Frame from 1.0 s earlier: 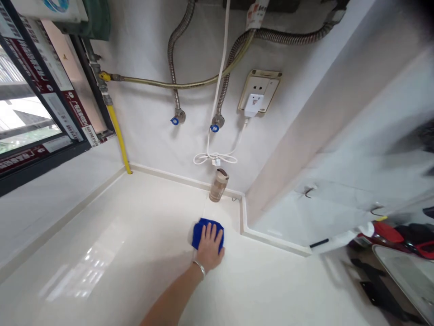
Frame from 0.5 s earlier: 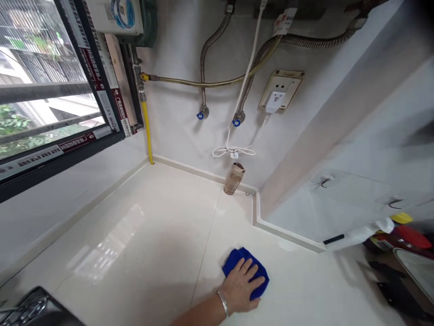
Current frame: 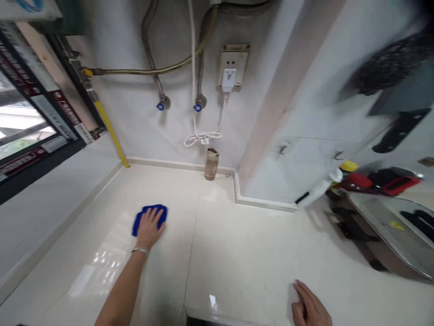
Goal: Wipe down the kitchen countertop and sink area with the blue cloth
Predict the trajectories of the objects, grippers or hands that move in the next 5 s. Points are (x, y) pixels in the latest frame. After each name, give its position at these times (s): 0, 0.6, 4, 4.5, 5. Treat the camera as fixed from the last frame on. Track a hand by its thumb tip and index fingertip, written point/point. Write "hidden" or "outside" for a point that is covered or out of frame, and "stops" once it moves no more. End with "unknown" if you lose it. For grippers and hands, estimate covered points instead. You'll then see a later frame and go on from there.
blue cleaning cloth: (150, 219) (112, 253) outside outside (429, 295)
left hand: (164, 222)/(162, 210) (133, 245)/(120, 238) unknown
right hand: (297, 304)/(295, 284) (300, 302)/(298, 282) outside outside (411, 280)/(417, 274)

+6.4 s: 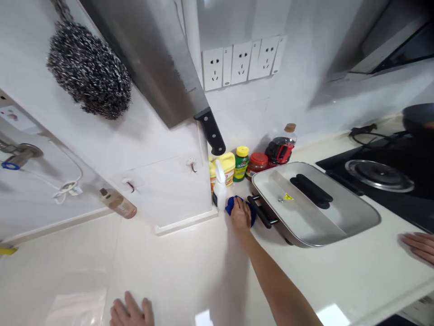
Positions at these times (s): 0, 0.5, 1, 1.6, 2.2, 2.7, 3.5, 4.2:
blue cleaning cloth: (241, 210) (239, 195) (242, 217) (207, 290) outside (230, 277) (217, 244) (179, 253)
left hand: (143, 300)/(127, 293) (143, 299)/(126, 294) (143, 303)/(126, 297) (142, 312)/(130, 299) (101, 300)/(96, 286) (101, 302)/(94, 286) (101, 303)/(95, 286) (103, 301)/(92, 286)
right hand: (236, 208)/(235, 198) (232, 195)/(233, 186) (235, 214)/(238, 204) (198, 296)/(195, 274) outside/(240, 310) (220, 268)/(231, 254) (213, 246)/(216, 231) (171, 250)/(180, 235)

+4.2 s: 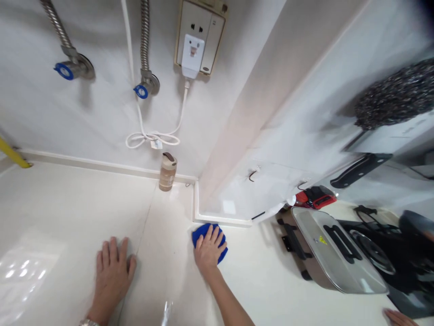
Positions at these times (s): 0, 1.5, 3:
blue cleaning cloth: (210, 242) (229, 229) (236, 235)
right hand: (203, 236)/(212, 226) (229, 227)/(231, 221) (238, 230)/(241, 228)

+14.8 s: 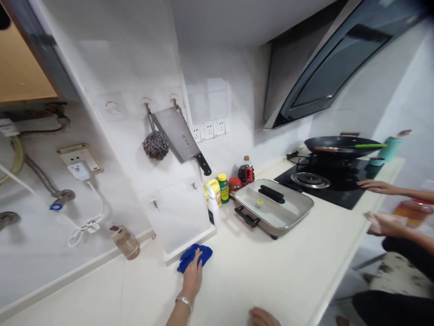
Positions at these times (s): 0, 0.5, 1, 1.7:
blue cleaning cloth: (195, 257) (195, 277) (215, 299) (235, 308)
left hand: (199, 264)/(202, 253) (183, 264)/(189, 261) (174, 298)/(173, 287) (149, 322)/(143, 308)

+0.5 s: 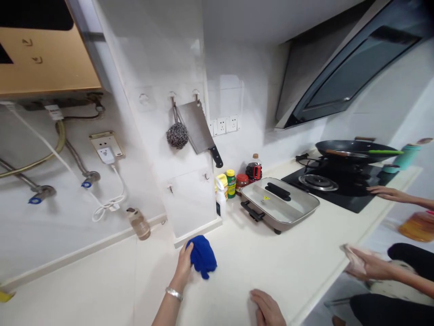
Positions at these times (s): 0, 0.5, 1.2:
blue cleaning cloth: (201, 255) (219, 276) (237, 285)
left hand: (193, 242)/(197, 242) (183, 270)/(182, 262) (160, 289)/(154, 278)
right hand: (261, 308)/(251, 298) (263, 302)/(255, 287) (233, 287)/(229, 270)

